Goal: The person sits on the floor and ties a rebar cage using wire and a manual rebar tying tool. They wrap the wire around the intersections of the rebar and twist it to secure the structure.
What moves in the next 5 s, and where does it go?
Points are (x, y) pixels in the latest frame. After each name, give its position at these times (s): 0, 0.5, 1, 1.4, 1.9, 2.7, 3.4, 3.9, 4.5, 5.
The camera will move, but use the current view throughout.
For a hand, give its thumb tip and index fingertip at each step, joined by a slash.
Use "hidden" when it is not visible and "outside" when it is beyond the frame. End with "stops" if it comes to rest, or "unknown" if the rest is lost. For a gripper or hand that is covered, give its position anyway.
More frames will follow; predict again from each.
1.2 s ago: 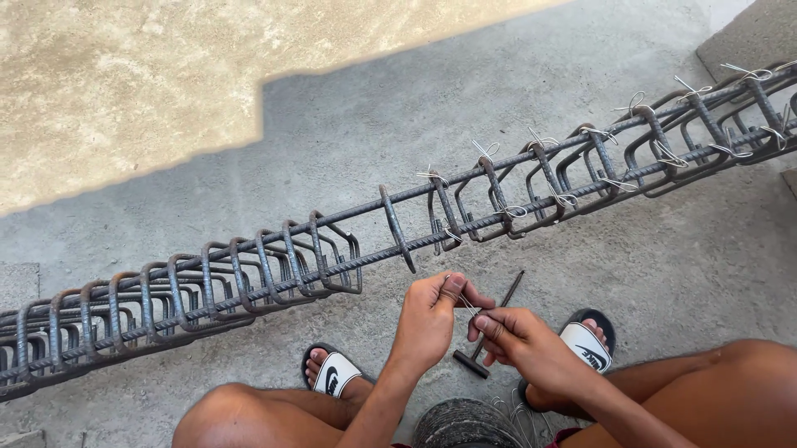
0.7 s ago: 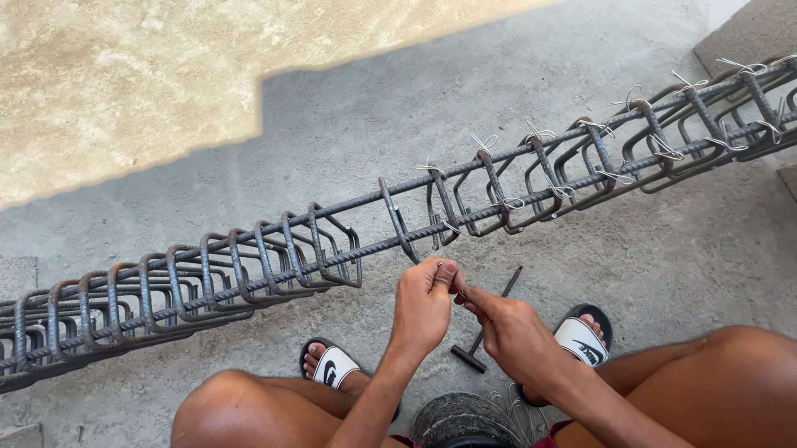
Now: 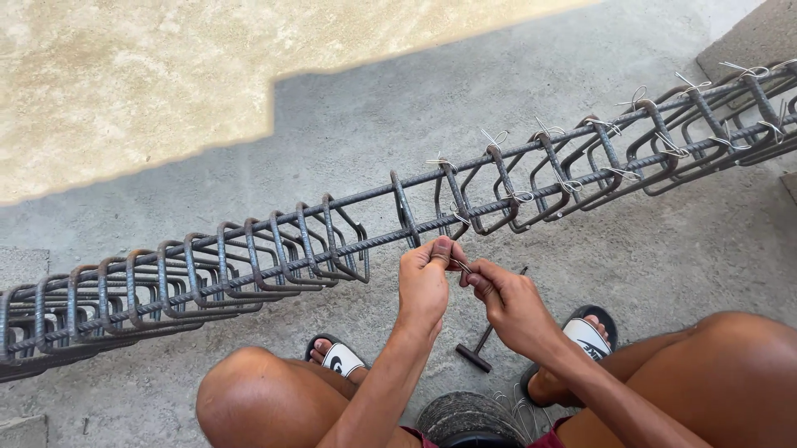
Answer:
thin silver tie wire: (461, 264) (457, 258) (456, 258) (451, 256) (457, 254) (454, 252) (492, 197) (468, 192) (423, 189) (407, 191)
left hand: (446, 241)/(466, 261) (435, 231)/(456, 252) (431, 234)/(454, 252) (424, 224)/(444, 245) (455, 238)/(457, 242) (444, 233)/(458, 244) (444, 220)/(406, 178) (431, 238)/(402, 169) (407, 190)/(389, 169) (384, 181)/(385, 189)
right hand: (473, 274)/(464, 288) (474, 271)/(476, 294) (474, 270)/(481, 288) (466, 276)/(469, 292) (476, 284)/(470, 286) (482, 279)/(476, 280) (526, 225)/(520, 218) (497, 205)/(505, 206) (443, 190)/(452, 195) (424, 190)/(432, 195)

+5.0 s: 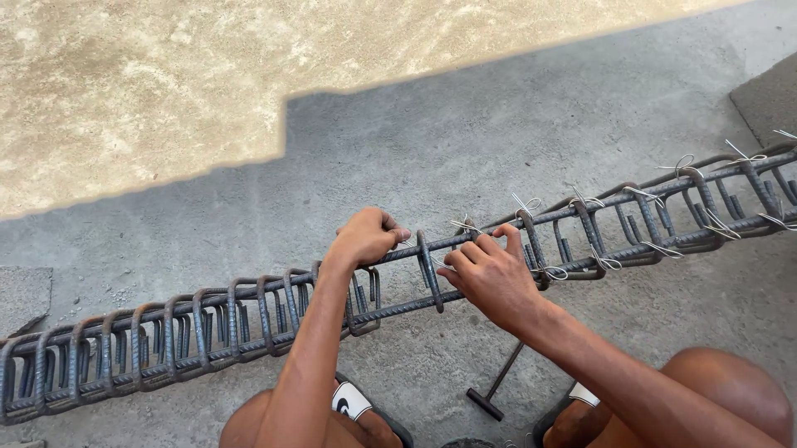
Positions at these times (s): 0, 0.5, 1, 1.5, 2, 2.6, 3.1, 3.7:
thin silver tie wire: (426, 253) (415, 238) (431, 248) (434, 240) stops
left hand: (401, 236)/(401, 241) (407, 228)/(405, 230) (434, 240)/(422, 243) (432, 238)/(423, 241) (427, 231)/(422, 238) (422, 222)/(422, 232) (429, 225)/(417, 239) (444, 244)/(421, 241)
right hand: (446, 259)/(455, 266) (458, 266)/(455, 266) (463, 259)/(458, 259) (455, 254)/(458, 237) (464, 294)/(463, 256) (447, 255)/(450, 252) (441, 242)/(426, 210) (435, 239)/(426, 211)

